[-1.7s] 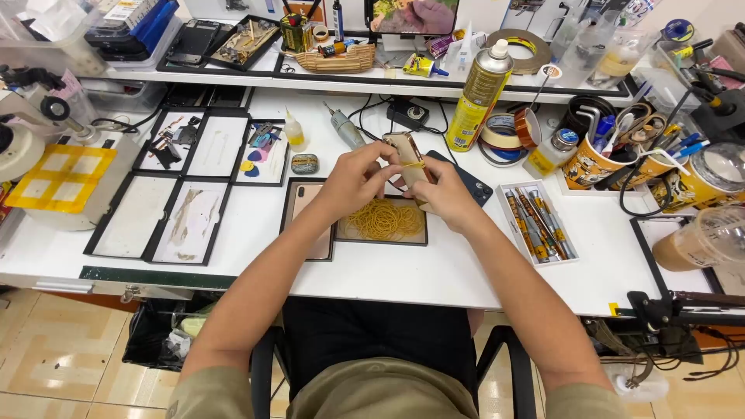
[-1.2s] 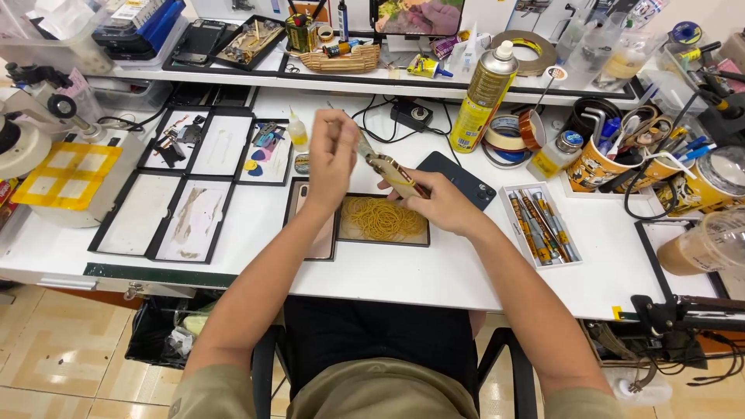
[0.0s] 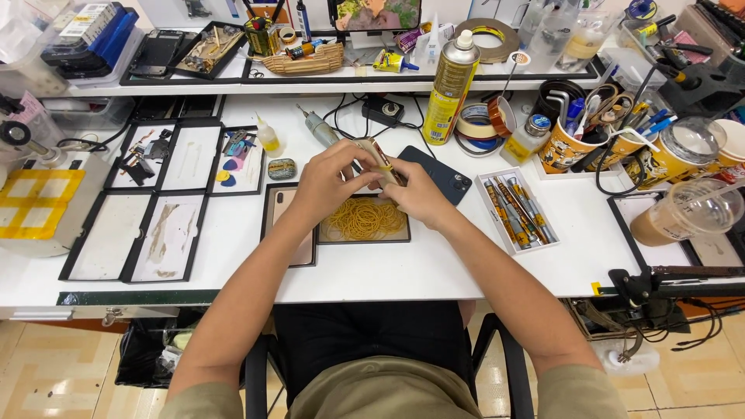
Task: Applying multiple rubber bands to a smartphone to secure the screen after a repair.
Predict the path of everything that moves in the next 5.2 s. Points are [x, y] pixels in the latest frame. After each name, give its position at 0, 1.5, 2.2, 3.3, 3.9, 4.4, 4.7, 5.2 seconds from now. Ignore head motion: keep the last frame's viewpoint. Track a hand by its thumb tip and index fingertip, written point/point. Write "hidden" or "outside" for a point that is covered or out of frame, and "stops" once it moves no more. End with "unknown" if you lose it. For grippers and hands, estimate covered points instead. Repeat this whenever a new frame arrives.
gold smartphone with triple camera: [382, 166] [383, 178] [400, 158] [378, 172] [380, 175] [370, 175] [370, 175] [395, 159]
left hand: [378, 176]/[375, 162] [320, 122]/[322, 124] [372, 209]/[373, 203] [364, 170]/[363, 168] [373, 165]/[371, 162] [339, 137]/[340, 140] [267, 106]/[275, 109] [370, 217]/[370, 206]
right hand: [385, 193]/[369, 162] [386, 198]/[363, 173] [388, 171]/[382, 151] [380, 197]/[363, 177] [378, 199]/[363, 167] [373, 199]/[357, 165] [376, 195]/[361, 165] [383, 164]/[378, 149]

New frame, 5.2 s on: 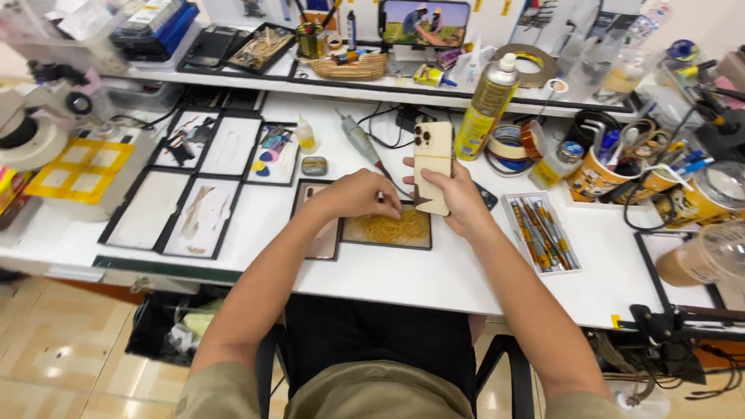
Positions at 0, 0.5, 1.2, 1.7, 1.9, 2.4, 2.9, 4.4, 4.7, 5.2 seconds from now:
gold smartphone with triple camera: [432, 168] [426, 174] [412, 173] [416, 173] [416, 172] [406, 186] [447, 164] [460, 158] stops
yellow rubber band: [432, 157] [425, 165] [411, 173] [413, 172] [405, 163] hidden hidden hidden hidden hidden
left hand: [400, 220]/[401, 209] [397, 209]/[393, 205] [407, 179]/[410, 169] [407, 174]/[409, 172] [404, 176]/[406, 173] [375, 139]/[379, 137] [398, 189]/[402, 184] [404, 211]/[410, 198] [403, 206]/[404, 206] [401, 210]/[402, 208]
right hand: [420, 171]/[416, 156] [412, 181]/[410, 168] [407, 197]/[396, 181] [412, 195]/[401, 177] [416, 188]/[408, 171] [405, 204]/[393, 199] [432, 174]/[428, 162] [441, 165]/[437, 153] stops

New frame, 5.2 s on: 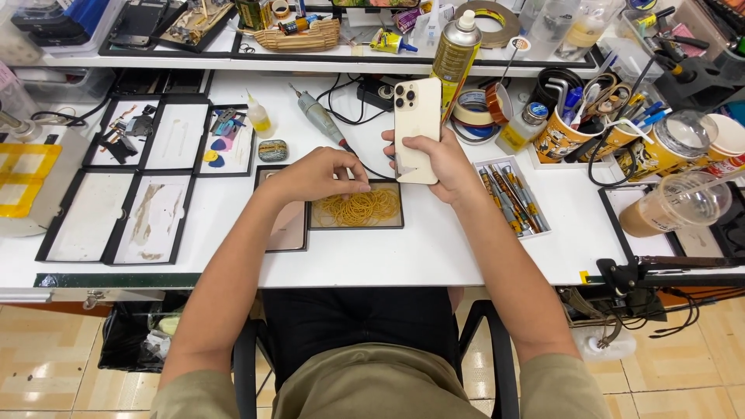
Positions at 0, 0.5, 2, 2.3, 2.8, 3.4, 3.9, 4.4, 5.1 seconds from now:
gold smartphone with triple camera: [417, 130] [415, 131] [345, 180] [360, 163] [336, 139] [302, 115] [321, 118] [336, 121] [352, 120]
dark blue phone back housing: [431, 162] [431, 162] [431, 162] [431, 162] [431, 162] [419, 158] [423, 131] [373, 151] [369, 152]
left hand: [365, 190]/[366, 188] [369, 197]/[368, 194] [346, 195]/[351, 191] [359, 184]/[336, 157] [340, 128]/[342, 106] [270, 80]/[325, 79] [325, 102]/[312, 92] [336, 111]/[305, 81] [367, 128]/[323, 91]
right hand: [398, 141]/[396, 127] [397, 143]/[394, 128] [357, 212]/[345, 144] [370, 195]/[354, 136] [394, 157]/[382, 118] [414, 173]/[431, 136] [399, 146]/[429, 95] [350, 173]/[381, 112] [349, 173]/[381, 116]

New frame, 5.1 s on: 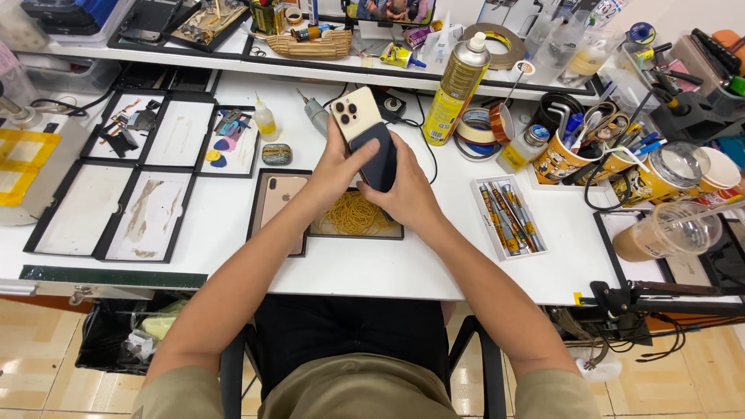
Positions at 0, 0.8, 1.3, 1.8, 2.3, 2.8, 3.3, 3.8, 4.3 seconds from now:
gold smartphone with triple camera: [362, 132] [369, 134] [370, 133] [368, 141] [367, 145] [373, 141] [407, 129] [402, 131] [410, 128]
dark blue phone back housing: [378, 164] [385, 158] [384, 157] [375, 176] [380, 165] [387, 160] [420, 160] [417, 163] [421, 177]
left hand: [377, 140]/[335, 101] [370, 139]/[360, 110] [374, 142]/[360, 108] [367, 141]/[366, 115] [361, 143]/[352, 123] [368, 145]/[358, 118] [361, 218]/[359, 204] [352, 207]/[356, 198] [357, 202]/[365, 198]
right hand: [357, 183]/[391, 129] [360, 185]/[397, 130] [361, 180]/[397, 127] [395, 161]/[392, 143] [359, 186]/[397, 135] [365, 178]/[400, 133] [410, 144]/[399, 134] [408, 145]/[390, 133] [421, 137]/[390, 133]

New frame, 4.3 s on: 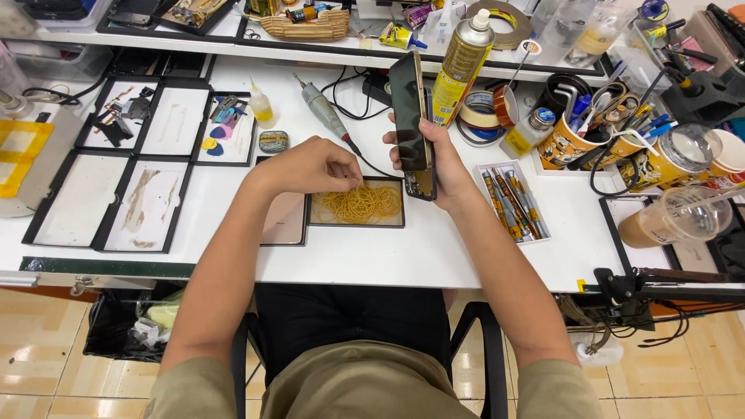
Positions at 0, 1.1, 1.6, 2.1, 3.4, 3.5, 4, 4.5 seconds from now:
gold smartphone with triple camera: [410, 112] [410, 111] [417, 109] [393, 117] [390, 107] [393, 110] [402, 114] [406, 119]
dark blue phone back housing: [421, 163] [420, 172] [415, 173] [396, 149] [426, 133] stops
yellow rubber band: [362, 186] [355, 147] hidden hidden hidden hidden hidden hidden
left hand: [355, 189]/[363, 186] [346, 141]/[351, 130] [393, 169]/[390, 158] [400, 181]/[385, 141] [389, 166]/[386, 131] [390, 169]/[386, 131] stops
right hand: [421, 121]/[389, 117] [431, 113]/[385, 117] [442, 109]/[387, 111] [383, 149]/[389, 111] [446, 119]/[422, 92] [444, 118]/[422, 93] [441, 112]/[425, 85] [442, 114]/[417, 95]

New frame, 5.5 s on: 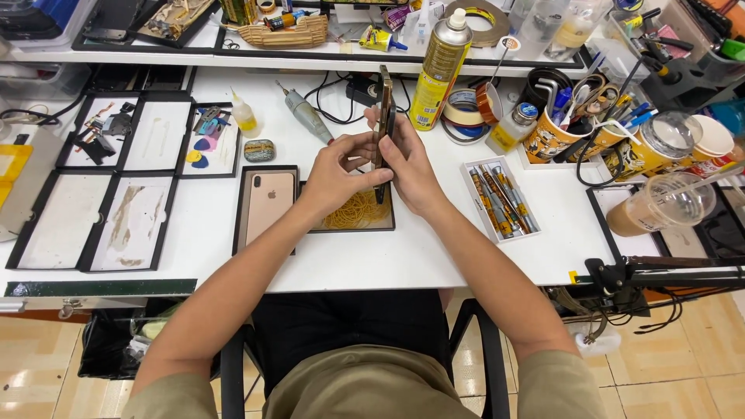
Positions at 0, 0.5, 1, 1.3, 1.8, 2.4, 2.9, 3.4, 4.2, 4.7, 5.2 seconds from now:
gold smartphone with triple camera: [382, 116] [384, 117] [378, 117] [398, 113] [352, 163] [346, 163] [353, 163] [350, 173] [378, 118] [373, 121] [371, 120]
dark blue phone back housing: [385, 145] [388, 149] [386, 138] [402, 148] [380, 195] [374, 187] [380, 184] [375, 179] [392, 135] stops
yellow rubber band: hidden hidden hidden [373, 155] hidden hidden [330, 134] [328, 130] [380, 121] stops
left hand: [394, 176]/[377, 134] [397, 183]/[380, 136] [406, 191]/[391, 138] [386, 184]/[381, 131] [349, 132]/[352, 114] [342, 125]/[339, 125] [307, 118]/[306, 108] [310, 102]/[315, 126] [360, 143]/[355, 168] [360, 144]/[351, 107] [353, 142]/[358, 136]
right hand: [381, 136]/[375, 113] [377, 146]/[375, 113] [372, 158]/[372, 114] [383, 151]/[384, 106] [373, 208]/[346, 137] [359, 203]/[350, 146] [360, 200]/[351, 146] [358, 208]/[353, 154] [367, 155]/[401, 100] [365, 159]/[397, 103] [364, 156]/[399, 106]

